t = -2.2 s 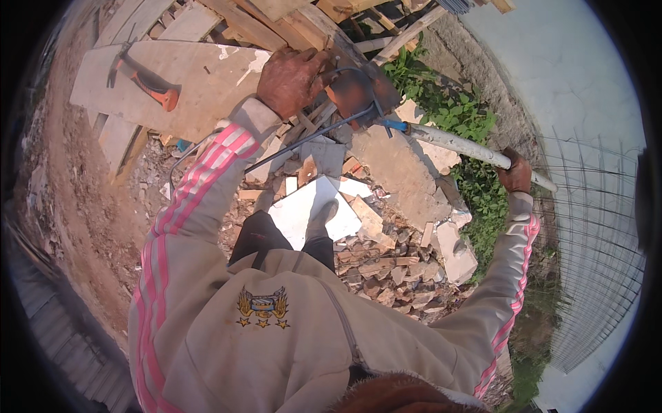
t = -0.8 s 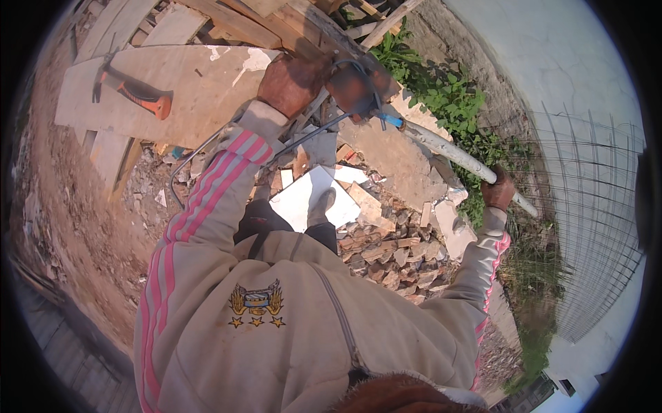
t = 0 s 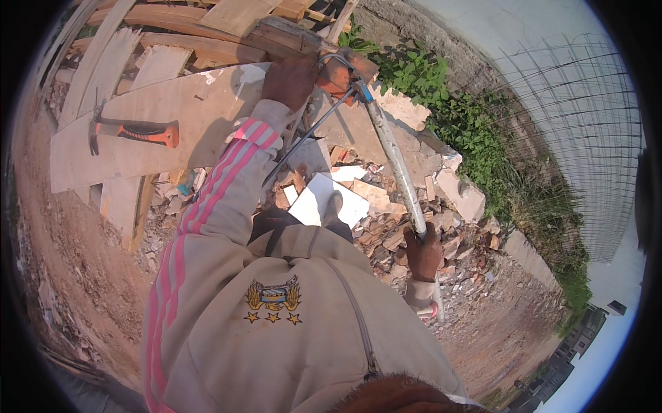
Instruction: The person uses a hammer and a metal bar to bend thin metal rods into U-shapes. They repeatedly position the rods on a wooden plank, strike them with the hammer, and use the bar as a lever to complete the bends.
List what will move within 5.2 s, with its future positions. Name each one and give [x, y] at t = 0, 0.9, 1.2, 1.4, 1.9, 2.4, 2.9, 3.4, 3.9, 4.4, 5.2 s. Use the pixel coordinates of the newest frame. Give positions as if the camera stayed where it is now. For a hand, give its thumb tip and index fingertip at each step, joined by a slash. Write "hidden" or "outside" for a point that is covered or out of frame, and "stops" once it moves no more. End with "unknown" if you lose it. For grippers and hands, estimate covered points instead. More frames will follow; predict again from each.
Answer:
white metal bending bar with blue tip: [403, 181] [388, 197] [409, 199] [404, 198] [378, 202] [401, 194] [400, 236] [432, 184] [438, 181] [424, 184] [364, 269]
thin metal rod bent into a rectangular loop: [305, 136] [319, 160] [324, 155] [318, 157] [315, 155] [309, 138] [325, 118] [413, 210] [412, 206] [399, 206] [313, 215]
left hand: [316, 71]/[314, 58] [340, 64]/[337, 61] [341, 66]/[338, 63] [336, 65]/[333, 62] [338, 65]/[337, 58] [329, 62]/[320, 53] [344, 92]/[335, 96] [375, 145]/[396, 188] [388, 171]/[399, 186] [392, 178]/[390, 184] [344, 229]/[336, 229]
right hand: [412, 228]/[427, 221] [376, 242]/[394, 247] [402, 244]/[409, 253] [400, 242]/[409, 249] [370, 246]/[384, 250] [384, 246]/[399, 241] [375, 252]/[379, 258] [404, 215]/[407, 194] [399, 210]/[398, 210] [390, 210]/[393, 210] [355, 288]/[363, 287]

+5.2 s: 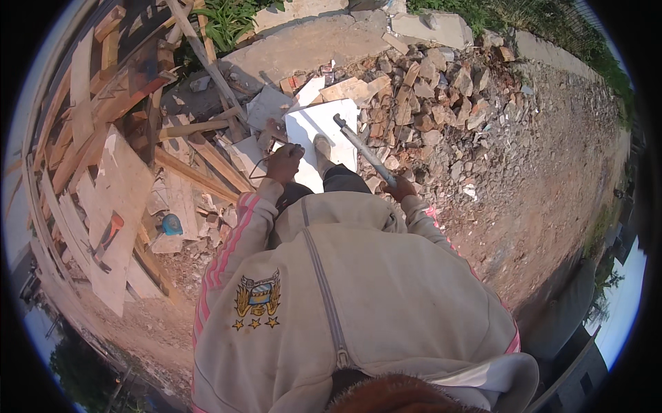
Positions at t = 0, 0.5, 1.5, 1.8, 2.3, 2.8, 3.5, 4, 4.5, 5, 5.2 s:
white metal bending bar with blue tip: [378, 165] [414, 218] [373, 112] [343, 132] [343, 143] [381, 127] [343, 3] outside outside outside outside
thin metal rod bent into a rectangular loop: [267, 163] [409, 135] hidden hidden hidden hidden hidden hidden hidden hidden hidden
long thin metal rod: hidden hidden hidden hidden hidden hidden [51, 115] [73, 77] [151, 69] [165, 66] [160, 69]
left hand: [303, 151]/[300, 156] [389, 153]/[381, 145] [178, 105]/[187, 91] [78, 41]/[88, 33] outside outside [54, 120]/[57, 115] [141, 57]/[149, 52] [308, 24]/[322, 27] [343, 12]/[349, 18] [319, 8]/[322, 13]
right hand: [382, 190]/[392, 183] [398, 238]/[403, 243] [395, 141]/[403, 142] [368, 143]/[377, 143] [371, 146]/[380, 148] [371, 116]/[382, 115] [366, 4]/[371, 1] outside outside outside outside

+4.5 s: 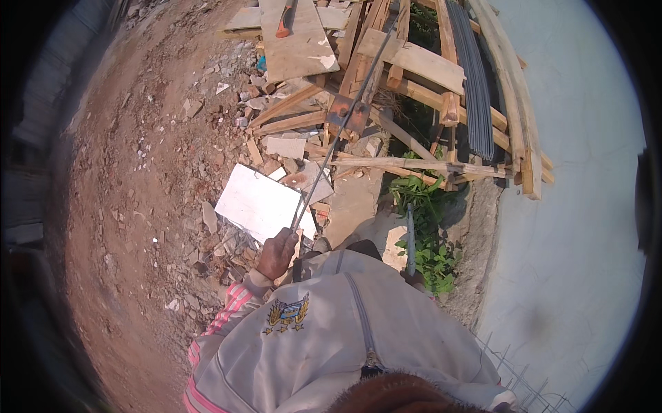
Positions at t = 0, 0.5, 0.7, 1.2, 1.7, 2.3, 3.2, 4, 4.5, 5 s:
white metal bending bar with blue tip: [411, 253] [402, 245] [404, 233] [400, 217] [406, 223] [412, 212] [426, 191] [400, 179] [394, 182] [394, 183]
long thin metal rod: [346, 119] [347, 129] [344, 125] [334, 124] [336, 123] [343, 128] [338, 137] [338, 141] [324, 153] [311, 178]
left hand: [296, 234]/[295, 243] [295, 262]/[293, 265] [302, 248]/[303, 249] [289, 270]/[286, 265] [293, 270]/[288, 264] [298, 270]/[295, 266] [270, 256]/[272, 254] [275, 255]/[277, 254] [274, 259]/[273, 250] [253, 284]/[249, 285]
right hand: [399, 275]/[406, 277] [395, 265]/[405, 266] [397, 253]/[406, 252] [398, 239]/[405, 236] [404, 245]/[411, 242] [407, 236]/[413, 236] [431, 215]/[430, 221] [415, 207]/[413, 214] [408, 211]/[407, 221] [409, 207]/[405, 217]

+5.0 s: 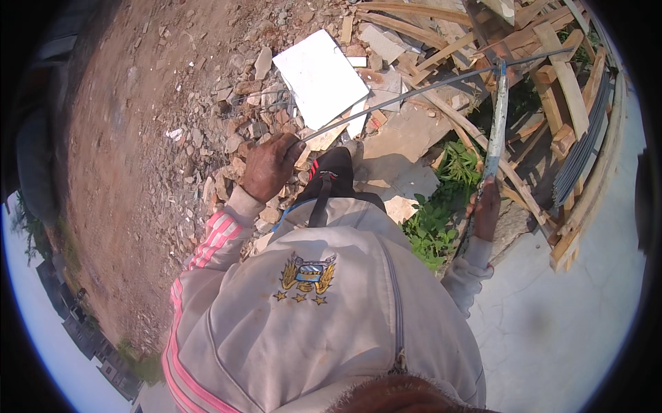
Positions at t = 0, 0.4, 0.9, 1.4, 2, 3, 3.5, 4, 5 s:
white metal bending bar with blue tip: [494, 150] [488, 148] [452, 117] [432, 105] [412, 93] [401, 77] [420, 109] [568, 143] [452, 158]
long thin metal rod: [440, 84] [460, 71] [454, 30] [461, 14] [479, 24] [477, 42] [485, 21] hidden [503, 46]
left hand: [301, 147]/[294, 146] [293, 111]/[284, 111] outside outside outside outside outside unknown
right hand: [493, 180]/[480, 185] [484, 176]/[471, 182] [425, 137]/[403, 140] [399, 103]/[388, 114] [375, 73]/[362, 93] [362, 50]/[354, 71] [392, 70]/[390, 86] [524, 74]/[521, 100] [416, 127]/[413, 157]

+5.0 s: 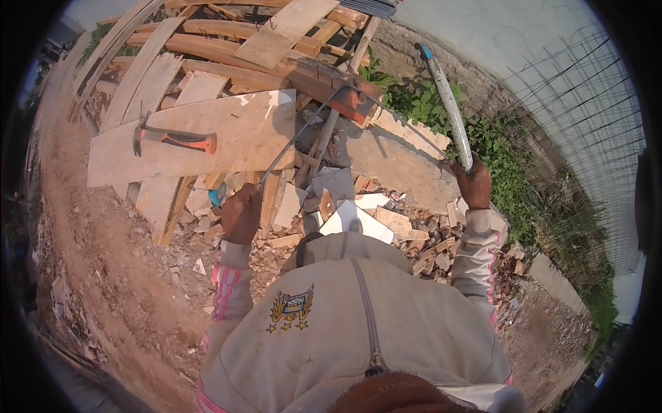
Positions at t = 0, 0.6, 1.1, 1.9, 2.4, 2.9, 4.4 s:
white metal bending bar with blue tip: [458, 129] [461, 140] [453, 140] [489, 143] [450, 128] [445, 112] [443, 163]
long thin metal rod: [329, 100] [329, 91] [334, 85] [346, 92] [343, 88] [338, 87] [374, 94]
left hand: [259, 189]/[255, 195] [239, 166]/[232, 168] [259, 157]/[246, 153] [327, 95]/[323, 87] [326, 98]/[323, 89] [324, 101]/[323, 89] [335, 81]/[331, 75]
right hand: [451, 162]/[465, 157] [445, 177]/[462, 182] [442, 174]/[457, 176] [484, 188]/[490, 185] [466, 144]/[468, 133] [463, 120]/[460, 104] [442, 184]/[451, 169]

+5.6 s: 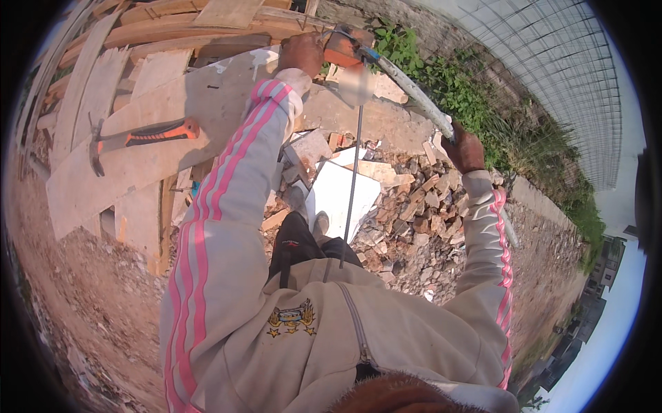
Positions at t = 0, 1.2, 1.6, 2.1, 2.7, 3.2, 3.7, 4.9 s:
white metal bending bar with blue tip: [440, 120] [418, 146] [422, 146] [417, 148] [420, 139] [412, 148] [423, 141] [438, 109]
long thin metal rod: [360, 46] [355, 72] [360, 71] [365, 57] [352, 63] [357, 65] [359, 60] [352, 46]
left hand: [320, 42]/[318, 38] [330, 43]/[322, 44] [328, 43]/[328, 52] [327, 47]/[324, 43] [334, 80]/[319, 47] [335, 111]/[320, 63] [337, 109]/[325, 71] [346, 77]/[342, 35]
right hand: [443, 139]/[451, 123] [413, 165]/[426, 157] [419, 166]/[431, 156] [410, 166]/[423, 161] [415, 159]/[427, 152] [407, 166]/[418, 160] [423, 161]/[434, 152] [420, 138]/[425, 138]

